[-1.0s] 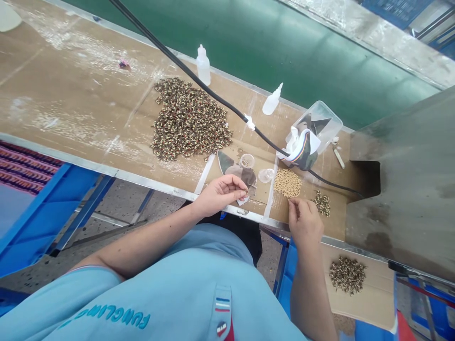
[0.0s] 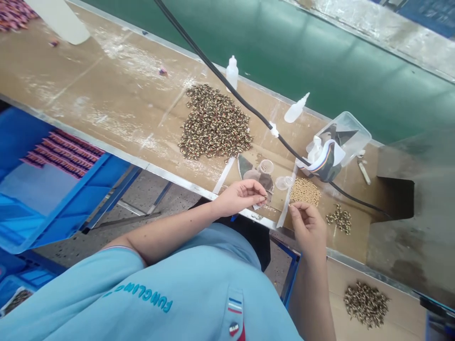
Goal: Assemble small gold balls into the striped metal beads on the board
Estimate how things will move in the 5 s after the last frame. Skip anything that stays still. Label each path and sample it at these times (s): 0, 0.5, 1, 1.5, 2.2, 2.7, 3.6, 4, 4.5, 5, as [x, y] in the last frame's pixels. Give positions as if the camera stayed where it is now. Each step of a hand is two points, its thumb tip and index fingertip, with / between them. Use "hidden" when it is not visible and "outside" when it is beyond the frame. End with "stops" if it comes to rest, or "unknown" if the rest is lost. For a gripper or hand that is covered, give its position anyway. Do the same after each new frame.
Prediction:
striped metal bead: [266, 197] [265, 194] [267, 195] [267, 196] [264, 195] [263, 198] [264, 198] [265, 200] [265, 201] [283, 204]
small gold ball: [290, 204] [269, 197] [269, 197] hidden hidden hidden hidden hidden hidden hidden
right hand: [292, 207]/[290, 208] [271, 199]/[270, 201] [271, 199]/[268, 200] [271, 200]/[268, 201] [270, 198]/[268, 201] [267, 200]/[265, 203] [267, 203]/[267, 202] [267, 203]/[266, 204] [268, 205]/[267, 204] [283, 204]/[285, 205]

